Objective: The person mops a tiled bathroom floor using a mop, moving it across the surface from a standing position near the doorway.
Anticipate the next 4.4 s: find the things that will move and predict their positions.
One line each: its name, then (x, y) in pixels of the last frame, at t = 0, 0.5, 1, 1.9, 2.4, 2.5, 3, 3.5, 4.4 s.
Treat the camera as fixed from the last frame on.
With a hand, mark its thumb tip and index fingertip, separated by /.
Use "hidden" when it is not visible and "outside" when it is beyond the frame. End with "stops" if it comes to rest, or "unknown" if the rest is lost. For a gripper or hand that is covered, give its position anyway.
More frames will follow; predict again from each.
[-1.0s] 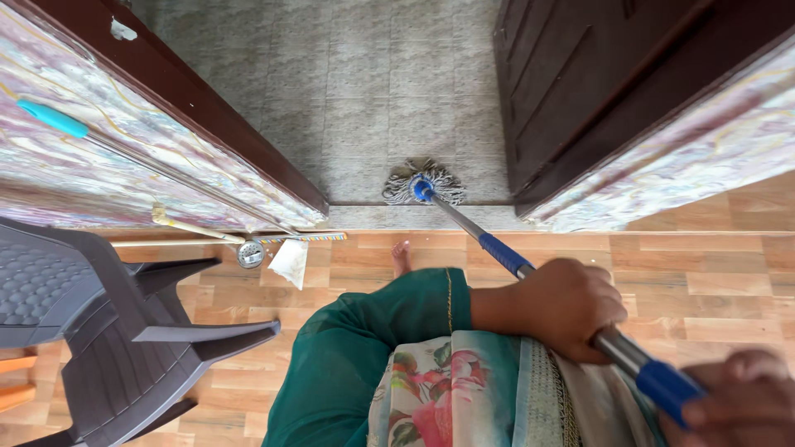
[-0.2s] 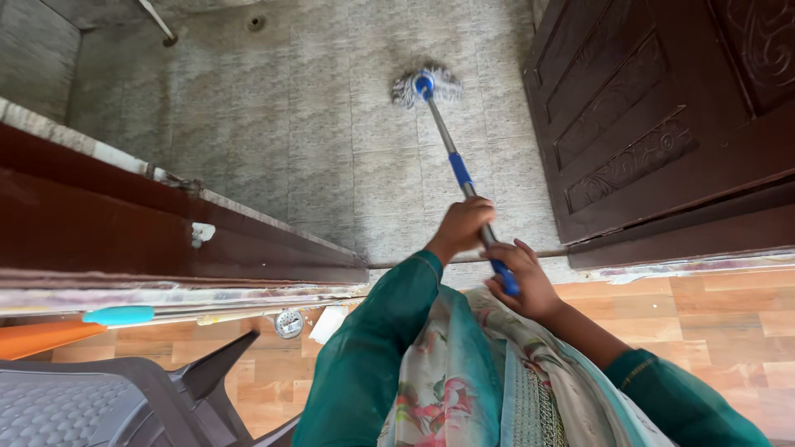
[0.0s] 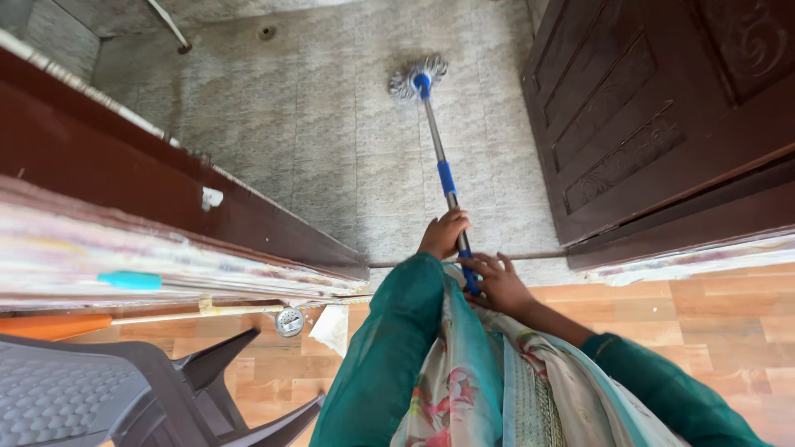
string mop with blue and steel handle: (446, 178) (511, 374) (500, 426) (436, 265) outside outside (399, 350) (401, 232) (634, 431)
left hand: (462, 235)/(466, 226) (567, 403)/(544, 400) outside (474, 311)/(463, 311) outside outside (473, 383)/(448, 384) (430, 278)/(430, 267) outside
right hand: (471, 301)/(472, 292) outside outside (469, 386)/(473, 381) outside outside outside (424, 346)/(430, 342) outside

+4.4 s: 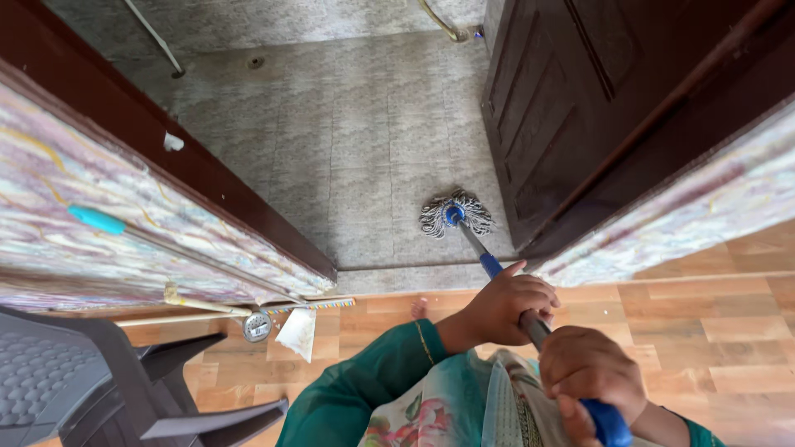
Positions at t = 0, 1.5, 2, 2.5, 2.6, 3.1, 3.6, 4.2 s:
string mop with blue and steel handle: (492, 266) (536, 321) (487, 254) (413, 99) (408, 88) (398, 82) (409, 114) (445, 236)
left hand: (545, 329)/(542, 319) (619, 366)/(597, 357) (565, 329)/(529, 317) (457, 170)/(438, 165) (448, 157)/(430, 152) (428, 142)/(412, 139) (440, 176)/(427, 170) (470, 285)/(469, 286)
right hand: (559, 392)/(561, 392) outside (622, 426)/(625, 416) (433, 162)/(438, 169) (422, 153)/(422, 152) (397, 150)/(395, 145) (417, 196)/(415, 194) (488, 369)/(482, 365)

